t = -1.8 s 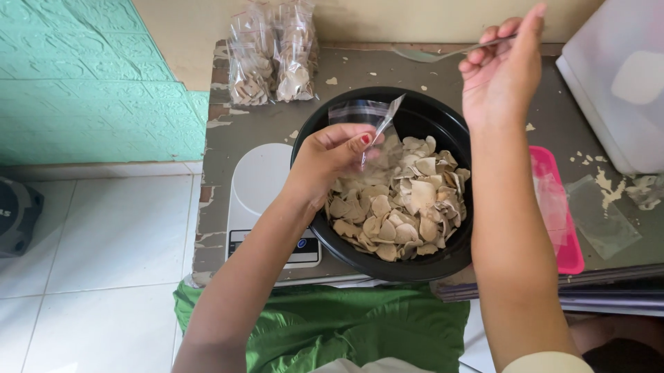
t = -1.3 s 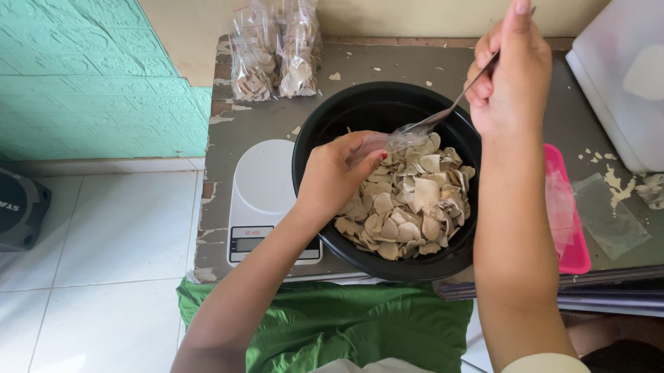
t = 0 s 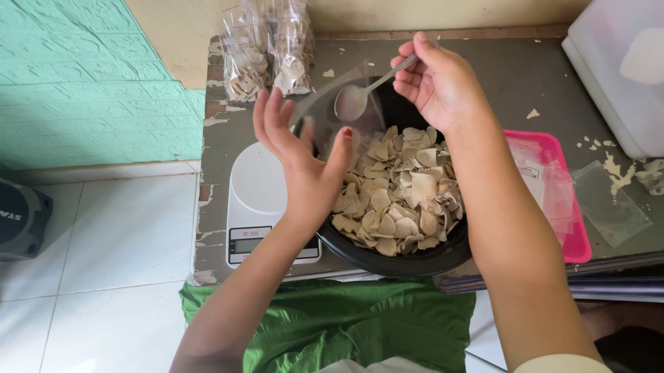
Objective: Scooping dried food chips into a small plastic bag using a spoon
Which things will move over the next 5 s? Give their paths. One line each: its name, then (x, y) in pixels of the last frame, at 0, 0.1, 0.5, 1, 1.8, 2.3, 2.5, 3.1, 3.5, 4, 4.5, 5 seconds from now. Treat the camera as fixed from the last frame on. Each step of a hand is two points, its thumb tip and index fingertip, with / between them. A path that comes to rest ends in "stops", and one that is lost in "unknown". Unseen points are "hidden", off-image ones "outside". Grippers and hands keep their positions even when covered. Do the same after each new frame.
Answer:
small clear plastic bag: (337, 116) (340, 115) (340, 96) (338, 104) (335, 109) (345, 108) (345, 107) (342, 106) (337, 98) (347, 106) (338, 107) (342, 109)
metal spoon: (381, 81) (380, 79) (365, 76) (370, 101) (365, 104) (459, 61) (403, 93) (385, 97) (378, 113) (396, 91) (400, 103) (397, 113)
left hand: (346, 133)/(281, 94) (331, 128)/(271, 97) (310, 108)/(337, 95) (298, 104)/(325, 90) (291, 103)/(331, 100) (296, 101)/(330, 104) (293, 102)/(329, 101) (292, 104)/(327, 101) (288, 98)/(324, 96) (296, 105)/(336, 106) (290, 107)/(323, 107) (287, 108)/(330, 106)
right hand: (416, 36)/(404, 51) (417, 37)/(405, 50) (408, 36)/(390, 46) (406, 79)/(385, 83) (399, 92)/(382, 89) (505, 8)/(494, 17) (408, 57)/(401, 59) (384, 78)/(378, 93) (377, 88)/(370, 97) (408, 52)/(400, 61) (406, 68)/(400, 77) (398, 79)/(392, 95)

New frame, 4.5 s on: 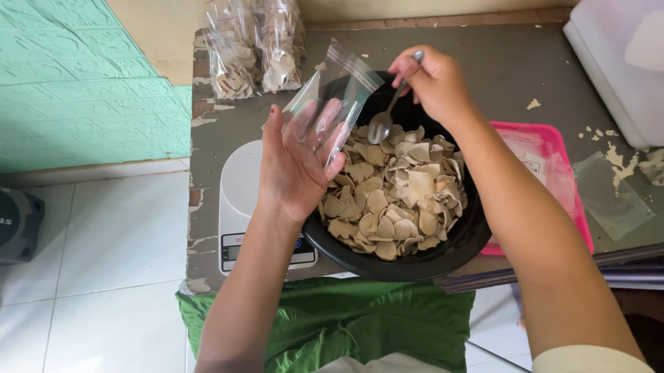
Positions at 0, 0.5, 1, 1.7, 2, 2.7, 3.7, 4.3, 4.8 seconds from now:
small clear plastic bag: (329, 106) (334, 108) (333, 107) (331, 107) (341, 120) (353, 129) (318, 101) (321, 101) (324, 104)
metal spoon: (395, 97) (393, 108) (388, 115) (420, 98) (443, 87) (423, 78) (415, 72) (416, 91) (396, 109)
spoonful of beige dried chips: hidden (375, 160) (368, 157) (395, 138) (415, 126) (385, 119) (303, 143) stops
left hand: (277, 108)/(313, 107) (274, 109)/(321, 104) (275, 111)/(318, 105) (279, 114)/(318, 104) (297, 114)/(334, 108) (318, 114)/(353, 113) (262, 115)/(302, 100) (265, 116)/(303, 104) (268, 115)/(306, 105)
right hand: (401, 59)/(395, 69) (393, 72)/(387, 88) (387, 81)/(383, 96) (435, 45)/(418, 52) (463, 30)/(443, 36) (465, 17)/(441, 24) (405, 69)/(395, 71) (425, 44)/(415, 50) (386, 74)/(377, 79)

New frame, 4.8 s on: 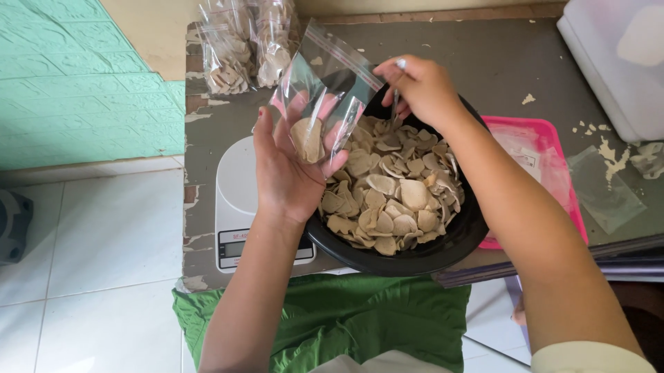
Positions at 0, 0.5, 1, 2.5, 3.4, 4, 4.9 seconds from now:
metal spoon: (395, 104) (408, 85) (389, 94) (392, 104) (388, 73) (390, 85) (395, 102)
right hand: (385, 68)/(375, 73) (421, 36)/(409, 38) (393, 54)/(381, 57) (397, 66)/(389, 78) (404, 47)/(393, 45) (400, 61)/(391, 63) (394, 71)/(387, 83)

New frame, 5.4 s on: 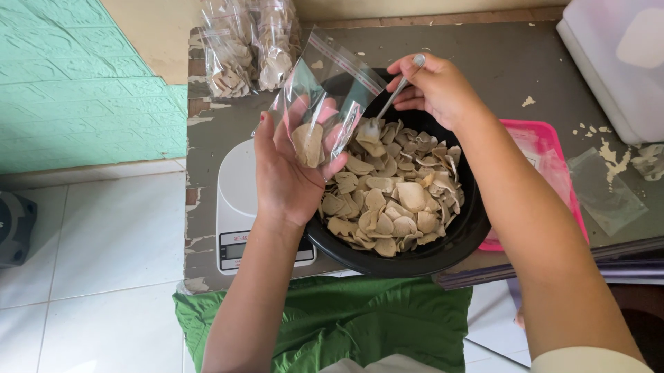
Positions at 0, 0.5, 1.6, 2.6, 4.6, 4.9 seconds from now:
small clear plastic bag: (325, 104) (325, 103) (326, 103) (325, 103) (322, 108) (309, 96)
metal spoon: (390, 102) (394, 111) (381, 96) (381, 110) (342, 39) (421, 10)
spoonful of beige dried chips: (308, 145) (308, 145) (309, 145) (308, 145) (296, 141) (280, 139)
spoonful of beige dried chips: hidden hidden hidden (359, 141) (321, 135) (303, 138)
left hand: (269, 115)/(306, 102) (270, 114)/(305, 103) (269, 114)/(306, 104) (270, 116)/(307, 104) (269, 112)/(314, 94) (249, 112)/(296, 93)
right hand: (402, 62)/(391, 73) (392, 74)/(384, 88) (393, 62)/(385, 71) (390, 75)/(383, 89) outside outside

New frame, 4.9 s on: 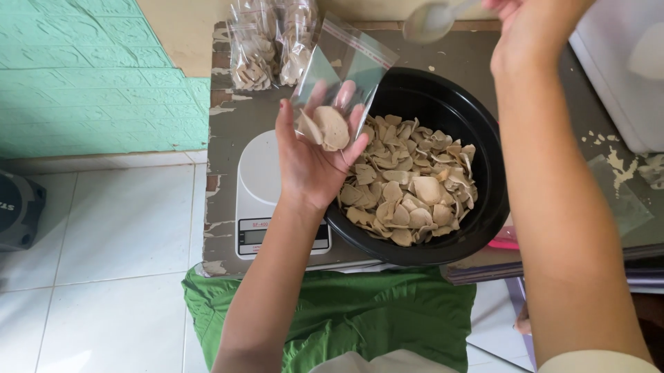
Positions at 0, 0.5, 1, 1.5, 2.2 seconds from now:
metal spoon: (448, 12) (416, 81) (414, 91) (413, 99) (408, 108)
left hand: (284, 100)/(327, 85) (310, 104)/(322, 89) (303, 102)/(324, 89) stops
right hand: outside (423, 48)/(416, 50) (413, 63)/(403, 71) (409, 63)/(400, 73) (406, 72)/(393, 78)

